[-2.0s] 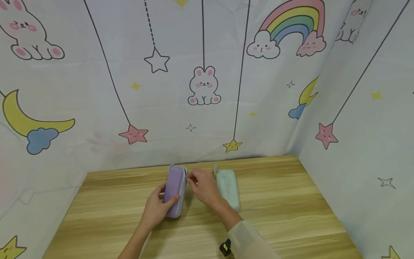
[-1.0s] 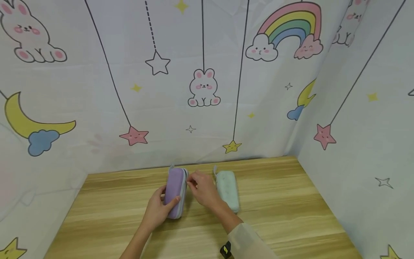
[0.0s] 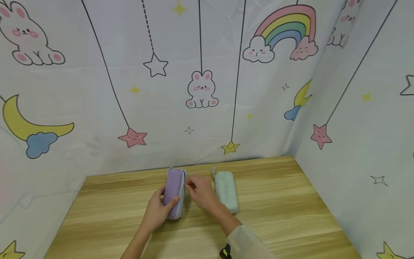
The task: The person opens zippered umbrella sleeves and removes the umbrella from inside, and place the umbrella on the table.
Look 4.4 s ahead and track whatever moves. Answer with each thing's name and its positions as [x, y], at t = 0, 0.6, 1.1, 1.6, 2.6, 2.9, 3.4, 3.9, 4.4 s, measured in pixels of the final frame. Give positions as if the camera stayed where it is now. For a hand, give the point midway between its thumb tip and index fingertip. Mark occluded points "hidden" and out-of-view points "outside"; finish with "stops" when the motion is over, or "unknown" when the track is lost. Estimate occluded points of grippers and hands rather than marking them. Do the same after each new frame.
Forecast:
right hand: [183, 185] [183, 183] [182, 185] [185, 191] [182, 196] [182, 196] [182, 198] stops

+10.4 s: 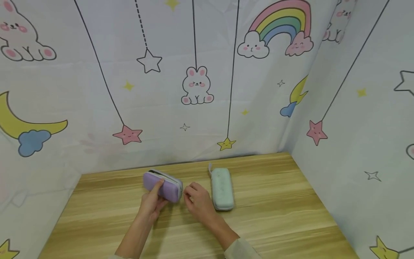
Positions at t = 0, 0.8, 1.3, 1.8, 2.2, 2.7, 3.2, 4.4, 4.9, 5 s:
purple zippered umbrella case: [163, 186] [162, 186] [163, 185] [162, 184] [163, 185] [164, 184] [164, 185] [169, 187] stops
right hand: [181, 194] [182, 196] [182, 197] [181, 199] [180, 199] [178, 200] [179, 199] [178, 180] stops

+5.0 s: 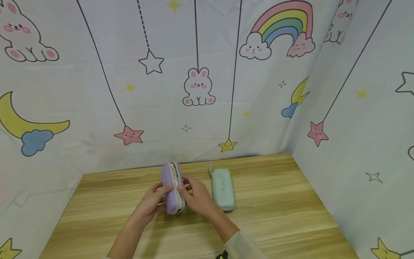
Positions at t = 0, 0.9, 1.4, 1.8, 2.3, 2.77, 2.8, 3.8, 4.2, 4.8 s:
purple zippered umbrella case: [173, 188] [171, 188] [168, 189] [165, 189] [163, 189] [160, 190] [160, 190] [156, 192] [156, 193] [155, 196]
folded cream umbrella: hidden hidden hidden hidden [167, 189] [164, 190] [164, 190] [162, 193] [162, 195] [162, 197]
left hand: [168, 183] [166, 183] [164, 184] [162, 184] [158, 184] [154, 183] [154, 183] [147, 185] [143, 186] [142, 189]
right hand: [176, 180] [175, 181] [172, 183] [169, 184] [168, 184] [168, 185] [168, 185] [169, 190] [169, 192] [170, 194]

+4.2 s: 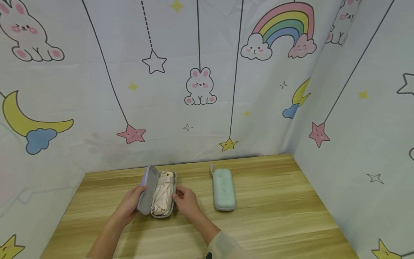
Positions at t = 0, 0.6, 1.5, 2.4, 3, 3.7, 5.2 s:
left hand: [145, 185] [143, 188] [137, 187] [133, 192] stops
right hand: [170, 191] [171, 193] [172, 194] [171, 194] [171, 194] [170, 185] [162, 189]

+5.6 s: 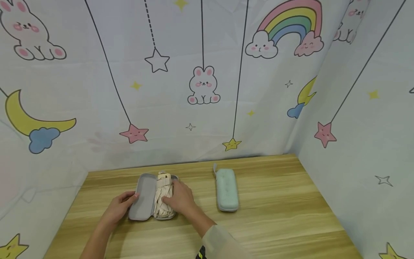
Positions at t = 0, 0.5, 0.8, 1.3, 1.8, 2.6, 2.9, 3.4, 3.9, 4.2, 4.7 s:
folded cream umbrella: [164, 195] [165, 196] [165, 196] [164, 196] [163, 195] [163, 194] [163, 190] [163, 188] [163, 185] [166, 184] [171, 183]
right hand: [165, 189] [166, 190] [166, 191] [164, 191] [165, 189] [165, 186] [166, 184] [166, 181] [167, 179] [169, 178] [174, 176]

